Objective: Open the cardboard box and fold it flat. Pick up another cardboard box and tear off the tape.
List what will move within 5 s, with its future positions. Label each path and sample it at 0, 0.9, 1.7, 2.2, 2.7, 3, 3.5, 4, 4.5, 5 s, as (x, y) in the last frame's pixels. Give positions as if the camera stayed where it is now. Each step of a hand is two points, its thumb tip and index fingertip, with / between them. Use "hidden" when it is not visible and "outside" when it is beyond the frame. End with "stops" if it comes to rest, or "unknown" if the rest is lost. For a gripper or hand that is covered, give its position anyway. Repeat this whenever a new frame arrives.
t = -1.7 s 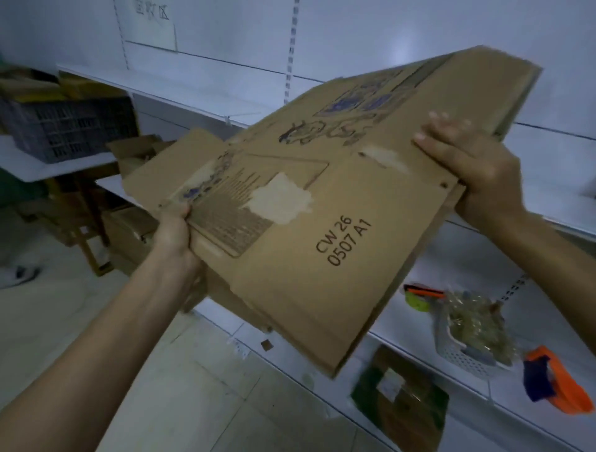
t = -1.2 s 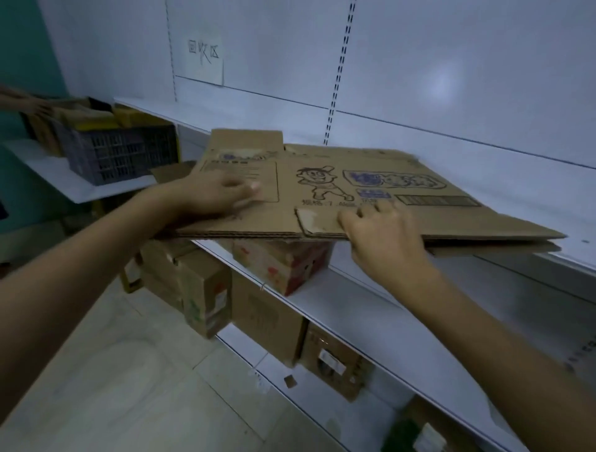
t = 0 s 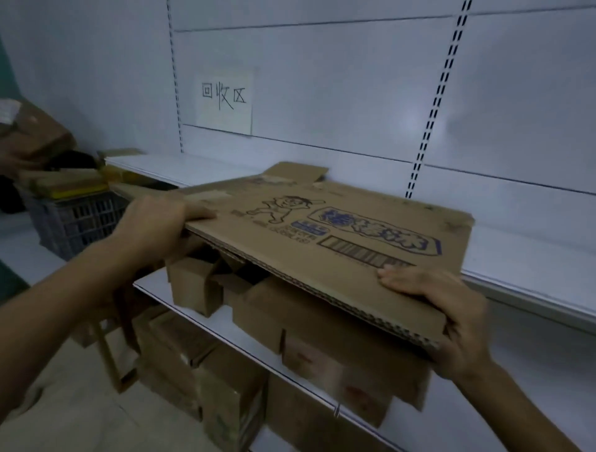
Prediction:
flattened cardboard box with blue cartoon print: (317, 233) (196, 174) (206, 183) (186, 182) (216, 174) stops
cardboard box with red fruit print and white label: (335, 377) (335, 377) (335, 377) (335, 377) (335, 377) (335, 377) (335, 377) (344, 342) (347, 345) outside
left hand: (192, 241)/(210, 216) (80, 179)/(88, 145) (99, 176)/(91, 165) (84, 193)/(88, 175) (150, 336)/(166, 309) (259, 435)/(285, 401) (346, 392)/(347, 357) (354, 399)/(343, 336) (364, 387)/(320, 344) outside/(307, 424)
right hand: (415, 310)/(383, 278) (182, 167)/(181, 164) (198, 187)/(200, 187) (150, 215)/(170, 189) (203, 369)/(229, 343) outside/(335, 443) (363, 396)/(362, 385) (361, 324)/(377, 320) (385, 338)/(392, 317) (527, 431)/(531, 434)

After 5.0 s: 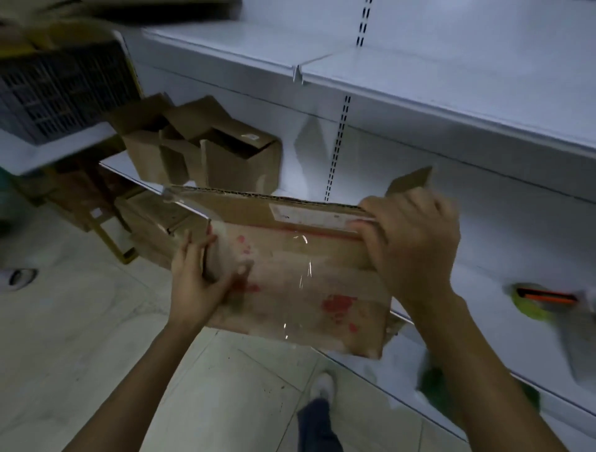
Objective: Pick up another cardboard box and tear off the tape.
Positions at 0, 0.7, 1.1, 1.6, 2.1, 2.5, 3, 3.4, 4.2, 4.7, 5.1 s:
cardboard box with red fruit print and white label: (298, 275) (106, 20) hidden outside outside outside outside outside outside outside outside
left hand: (247, 267)/(214, 233) (122, 98)/(120, 18) unknown

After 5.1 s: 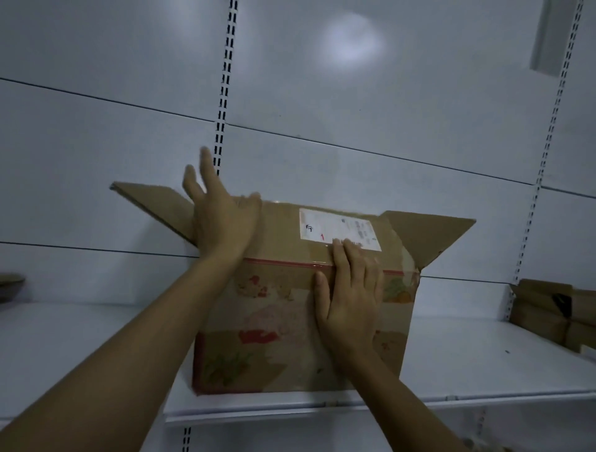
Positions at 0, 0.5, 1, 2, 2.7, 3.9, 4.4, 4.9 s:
cardboard box with red fruit print and white label: (303, 298) (303, 285) (302, 291) (300, 286) (300, 288) (303, 288) (303, 289) (306, 291)
left hand: (257, 189)/(202, 144) (272, 184)/(218, 164) (267, 189)/(222, 173) (266, 187)/(220, 169) (263, 188)/(219, 170) (265, 188)/(222, 169) (265, 190)/(221, 171) (260, 198)/(221, 171)
right hand: (323, 264)/(338, 239) (313, 229)/(356, 184) (307, 232)/(313, 209) (322, 222)/(320, 211) (322, 211)/(323, 201) (315, 247)/(320, 256) (328, 257)/(334, 265) (325, 278)/(339, 236)

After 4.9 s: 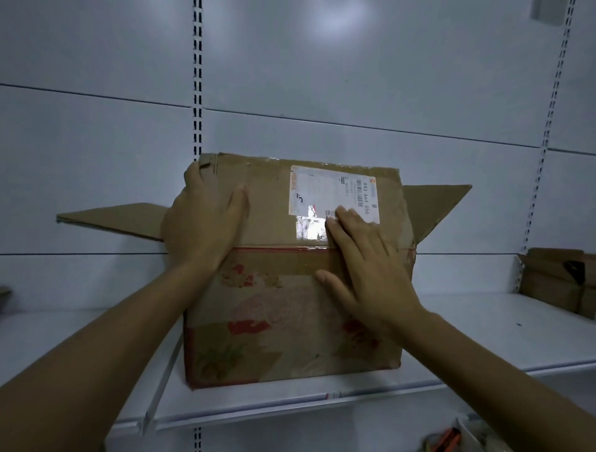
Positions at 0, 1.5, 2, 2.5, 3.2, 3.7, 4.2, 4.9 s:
cardboard box with red fruit print and white label: (298, 280) hidden hidden hidden (315, 271) (305, 276) (301, 266) (298, 267)

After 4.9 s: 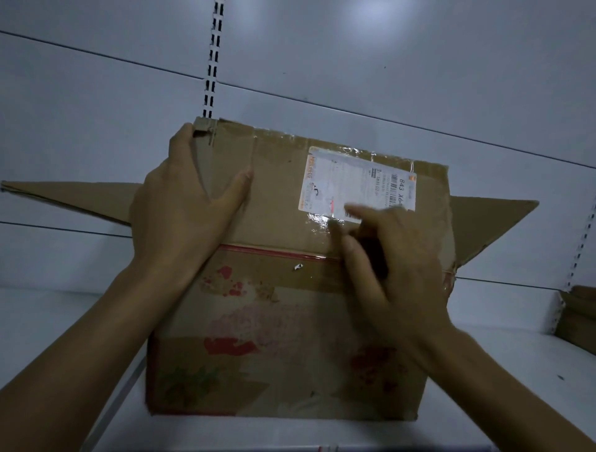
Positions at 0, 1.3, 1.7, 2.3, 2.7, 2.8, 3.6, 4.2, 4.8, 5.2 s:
cardboard box with red fruit print and white label: (303, 280) (300, 286) (302, 282) (306, 284) (306, 280) (303, 278) (301, 282) (299, 279) (309, 288) (310, 299)
strip of clear packing tape: (309, 312) (309, 312) (309, 312) (309, 312) (309, 312) (309, 312) (319, 293) (321, 309) (312, 440) (310, 423)
left hand: (247, 162)/(189, 115) (250, 167)/(195, 126) (249, 164)/(188, 120) (251, 165)/(192, 121) (249, 161)/(185, 115) (250, 163)/(188, 119) (249, 164)/(198, 134) (248, 162)/(202, 137) (231, 167)/(193, 146) (314, 372)/(318, 308)
right hand: (347, 236)/(349, 206) (302, 264)/(330, 222) (287, 284)/(339, 206) (293, 262)/(328, 221) (322, 276)/(343, 258) (337, 251)/(344, 220) (323, 251)/(325, 248) (324, 272)/(337, 219) (319, 445)/(319, 425) outside

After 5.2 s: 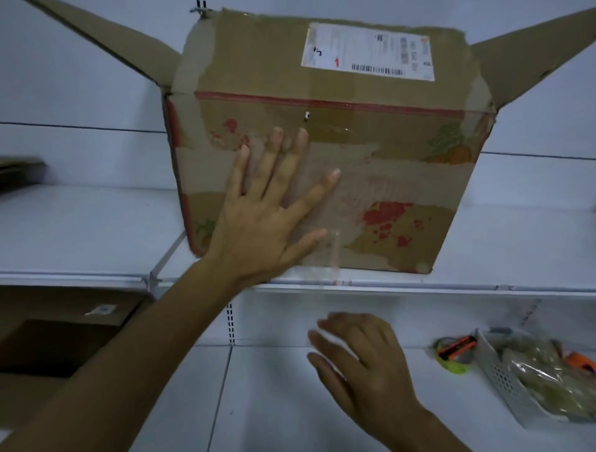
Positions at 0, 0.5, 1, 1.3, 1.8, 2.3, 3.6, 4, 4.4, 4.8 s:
cardboard box with red fruit print and white label: (321, 154) (328, 159) (323, 155) (330, 151) (343, 112) (367, 158) (365, 146) (365, 140) (370, 141) (372, 147)
strip of clear packing tape: (324, 259) (325, 255) (324, 264) (337, 242) (343, 179) outside (359, 163) (378, 140) (382, 147) (379, 150)
left hand: (327, 221)/(330, 163) (334, 253)/(322, 172) (325, 282)/(312, 232) (325, 239)/(316, 247) (344, 183)/(340, 178) (360, 55)/outside (350, 180)/(349, 114) (356, 130)/(380, 83) (374, 116)/(369, 142) (368, 147)/(368, 119)
right hand: (311, 346)/(315, 323) (316, 271)/(347, 201) (332, 268)/(326, 280) (347, 227)/(364, 200) (345, 190)/(350, 171) outside (366, 177)/(363, 152) (360, 150)/(379, 153) (385, 143)/(386, 110) (365, 154)/(379, 166)

